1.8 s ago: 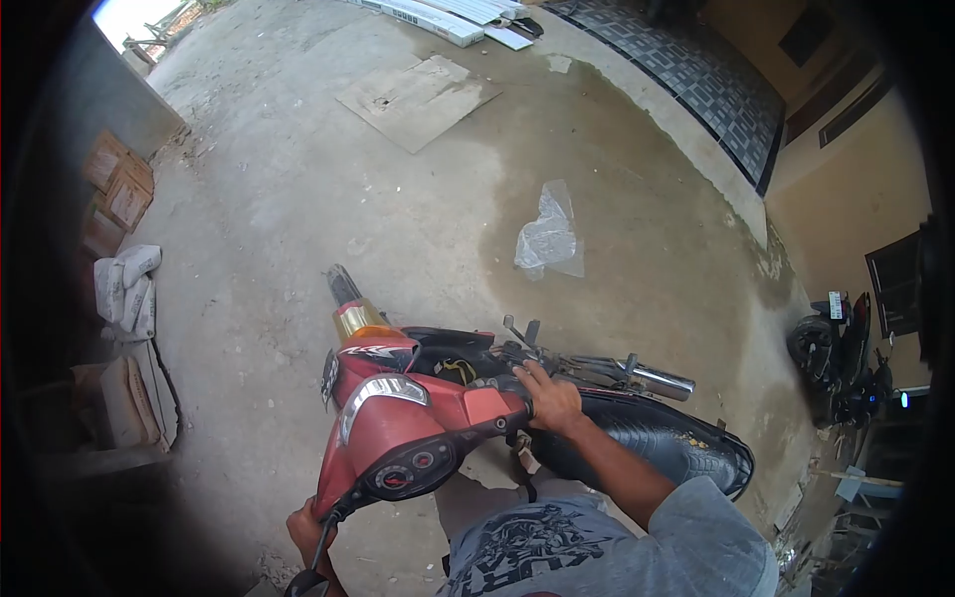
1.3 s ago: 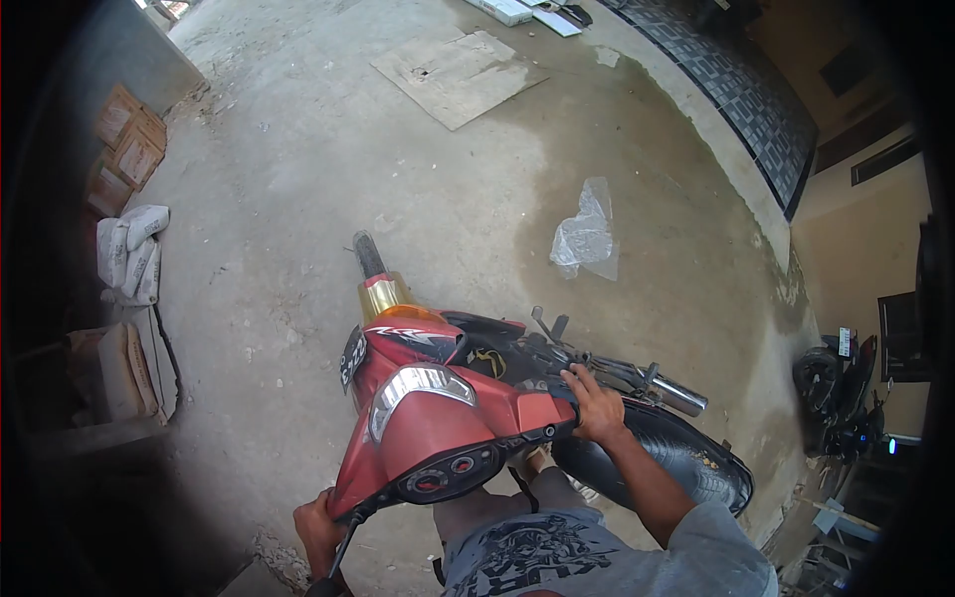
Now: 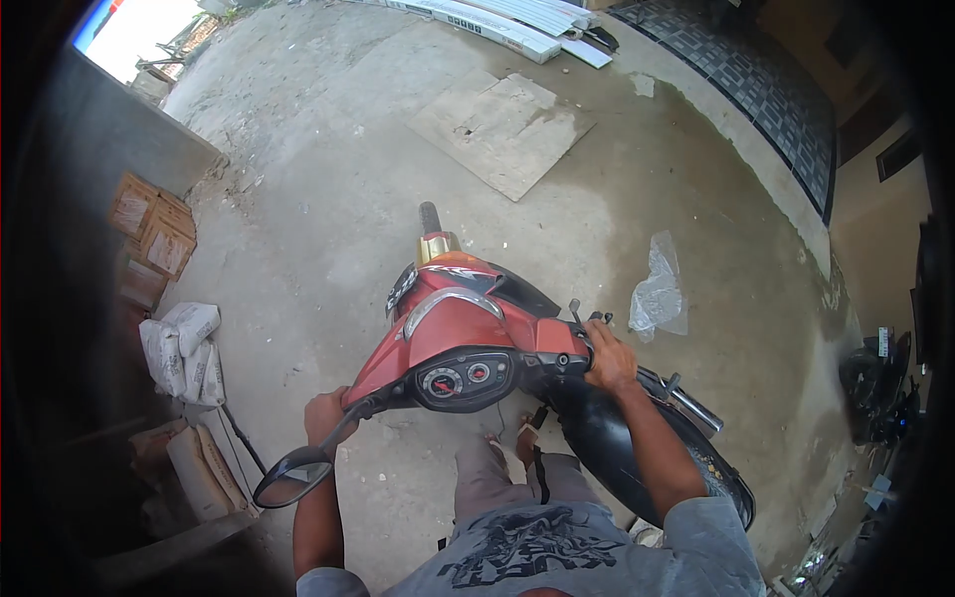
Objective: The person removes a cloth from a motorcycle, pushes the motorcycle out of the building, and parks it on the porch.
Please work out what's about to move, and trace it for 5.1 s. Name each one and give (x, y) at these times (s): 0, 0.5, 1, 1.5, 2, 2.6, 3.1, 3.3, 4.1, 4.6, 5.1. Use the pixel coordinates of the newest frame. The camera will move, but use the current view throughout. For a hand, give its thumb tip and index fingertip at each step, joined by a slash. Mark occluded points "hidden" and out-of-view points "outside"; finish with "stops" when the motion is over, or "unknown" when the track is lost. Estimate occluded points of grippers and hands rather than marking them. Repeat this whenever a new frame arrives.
red and black motorcycle: (500, 358) (433, 239) (401, 193) (410, 205) (461, 234) (559, 282) (605, 299) (616, 306) (616, 236) (632, 162) (642, 113)
left hand: (357, 408)/(352, 394) (313, 283)/(310, 282) (317, 255)/(310, 257) (356, 289)/(350, 293) (425, 328)/(420, 323) (525, 362)/(519, 361) (538, 373)/(525, 366) (525, 357)/(516, 343) (510, 220)/(515, 208) (535, 114)/(534, 108) (559, 57)/(557, 55)
right hand: (591, 373)/(587, 324) (512, 236)/(507, 196) (447, 129)/(440, 110) (412, 106)/(404, 100) (451, 116)/(439, 111) (602, 167)/(585, 145) (696, 264)/(688, 228) (700, 307)/(703, 273) (669, 298)/(687, 276) (671, 220)/(687, 197) (676, 158)/(691, 146)

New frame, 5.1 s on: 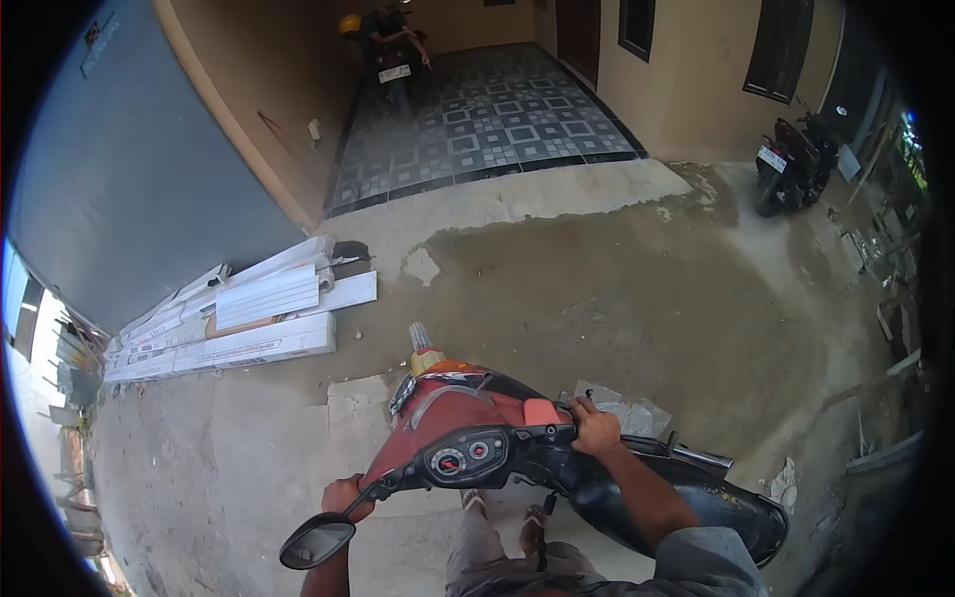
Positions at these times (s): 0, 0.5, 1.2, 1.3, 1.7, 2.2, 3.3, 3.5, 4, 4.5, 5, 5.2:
red and black motorcycle: (504, 451) (448, 346) (396, 266) (395, 265) (391, 258) (396, 263) (506, 317) (517, 317) (527, 333) (515, 340) stops
left hand: (372, 493)/(365, 483) (327, 352)/(324, 352) (315, 287)/(315, 281) (316, 290)/(316, 285) (338, 313)/(329, 306) (366, 324)/(355, 316) (474, 386)/(462, 380) (491, 394)/(480, 391) (513, 402)/(498, 391) stops
right hand: (575, 439)/(573, 403) (514, 349)/(516, 316) (455, 231)/(454, 211) (450, 220)/(448, 203) (431, 195)/(422, 182) (420, 185)/(406, 175) (536, 229)/(516, 213) (558, 232)/(538, 214) (589, 240)/(571, 220) (579, 235)/(563, 216) (565, 223)/(543, 208) (559, 219)/(536, 204)

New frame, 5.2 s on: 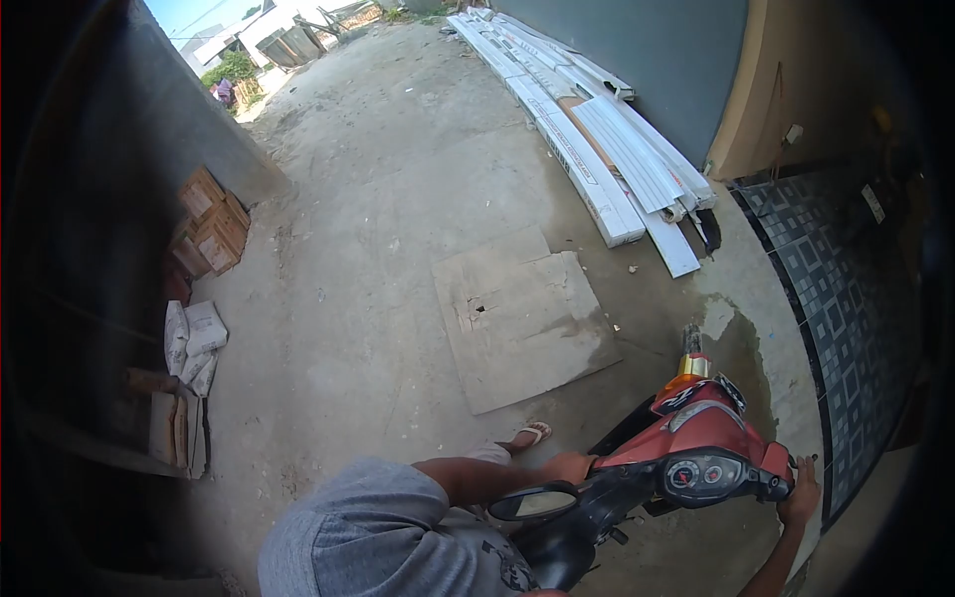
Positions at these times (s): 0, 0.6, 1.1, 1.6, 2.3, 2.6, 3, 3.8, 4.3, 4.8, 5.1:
red and black motorcycle: (664, 470) (668, 461) (669, 467) (673, 478) (678, 471) (677, 475) (674, 475) (681, 474) (673, 476) (712, 450) (754, 420)
left hand: (594, 481)/(598, 463) (601, 479)/(606, 462) (593, 469)/(598, 448) (604, 420)/(611, 407) (646, 380)/(654, 376) (655, 381)/(659, 376) (650, 386)/(653, 378) (652, 381)/(653, 373) (651, 378)/(656, 373) (696, 351)/(700, 345) (741, 325)/(741, 319)
right hand: (786, 493)/(803, 462) (777, 473)/(790, 441) (774, 483)/(789, 452) (737, 540)/(767, 511) (704, 552)/(732, 539) (700, 547)/(722, 542) (695, 547)/(709, 546) (697, 553)/(716, 548) (692, 553)/(715, 547) (717, 538)/(740, 531) (762, 507)/(783, 500)

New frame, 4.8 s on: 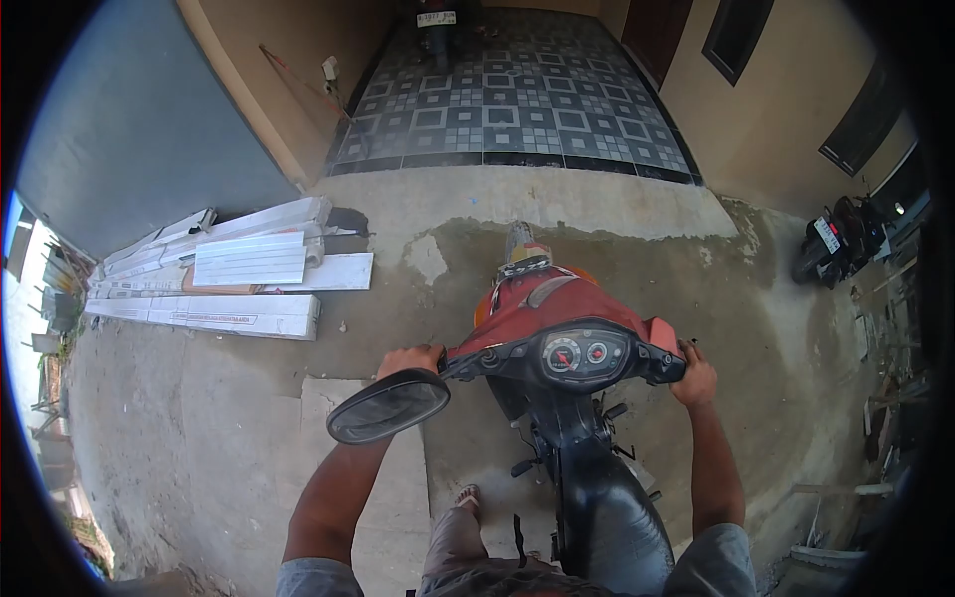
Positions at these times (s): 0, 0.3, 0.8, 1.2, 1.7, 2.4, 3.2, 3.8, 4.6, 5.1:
red and black motorcycle: (570, 381) (559, 310) (529, 190) (526, 135) (515, 100) (509, 81) (528, 87) (513, 79) (519, 82) (509, 87)
left hand: (440, 371)/(435, 362) (437, 289)/(432, 284) (430, 188)/(425, 185) (437, 116)/(435, 115) (439, 70)/(438, 68) (429, 68)/(429, 63) (427, 67)/(431, 58) (416, 63)/(423, 55) (409, 60)/(414, 48) (395, 84)/(393, 77)
right hand: (675, 374)/(681, 343) (664, 309)/(669, 279) (629, 183)/(627, 161) (615, 146)/(616, 128) (599, 124)/(604, 109) (582, 91)/(588, 79) (582, 80)/(591, 74) (567, 67)/(577, 62) (555, 56)/(563, 48) (545, 43)/(550, 35)

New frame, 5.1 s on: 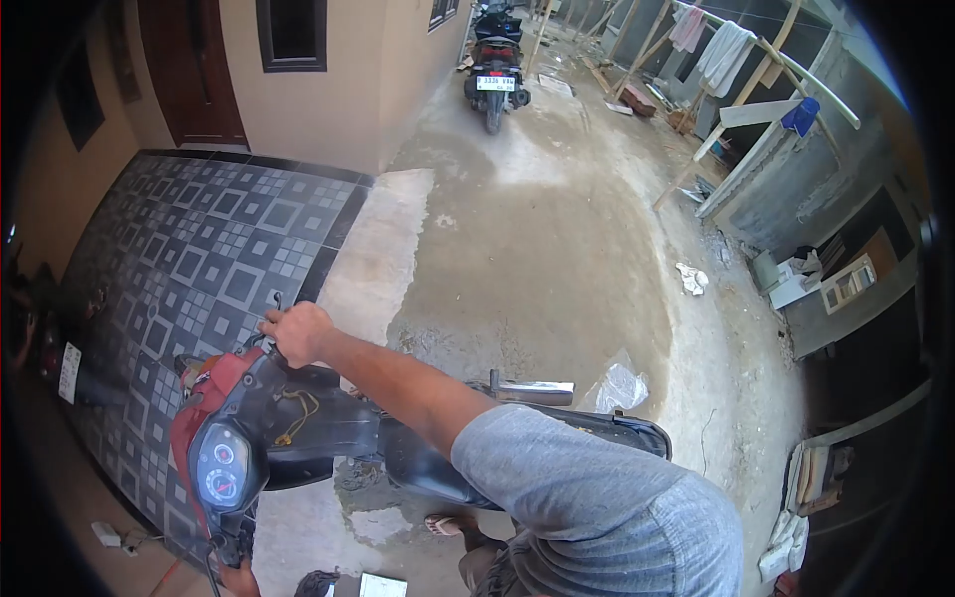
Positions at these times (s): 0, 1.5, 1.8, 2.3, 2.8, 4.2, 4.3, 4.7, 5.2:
red and black motorcycle: (313, 425) (359, 463) (388, 450) (449, 447) (429, 424) (306, 377) (298, 379) (271, 398) (248, 403)
left hand: (238, 555)/(218, 551) (385, 541)/(384, 541) (393, 540)/(387, 544) (403, 544)/(387, 540) (382, 524)/(364, 520) (258, 487)/(246, 488) (264, 489)/(254, 491) (269, 488)/(260, 492) (254, 478)/(249, 479)
right hand: (290, 353)/(266, 328) (266, 336)/(230, 337) (340, 316)/(309, 308) (479, 320)/(465, 306) (473, 310)/(452, 288) (289, 248)/(264, 233) (272, 248)/(248, 234) (251, 250)/(225, 241) (242, 244)/(218, 233)

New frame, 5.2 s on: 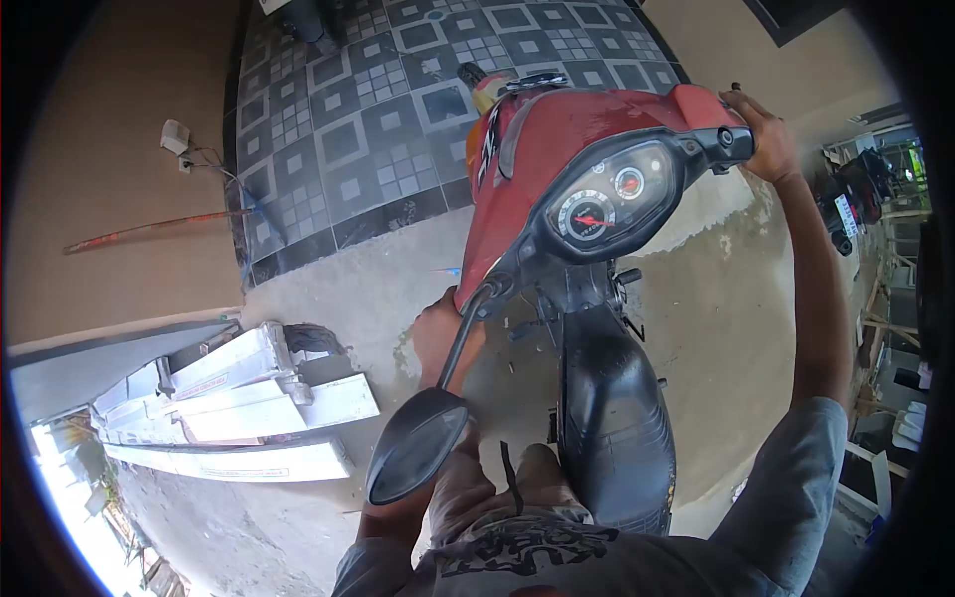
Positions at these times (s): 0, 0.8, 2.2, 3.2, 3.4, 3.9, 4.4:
red and black motorcycle: (582, 254) (528, 85) outside outside outside outside outside
left hand: (475, 305)/(463, 296) (409, 135)/(399, 130) outside outside outside outside outside
right hand: (729, 137)/(722, 96) (660, 19)/outside outside outside outside outside outside

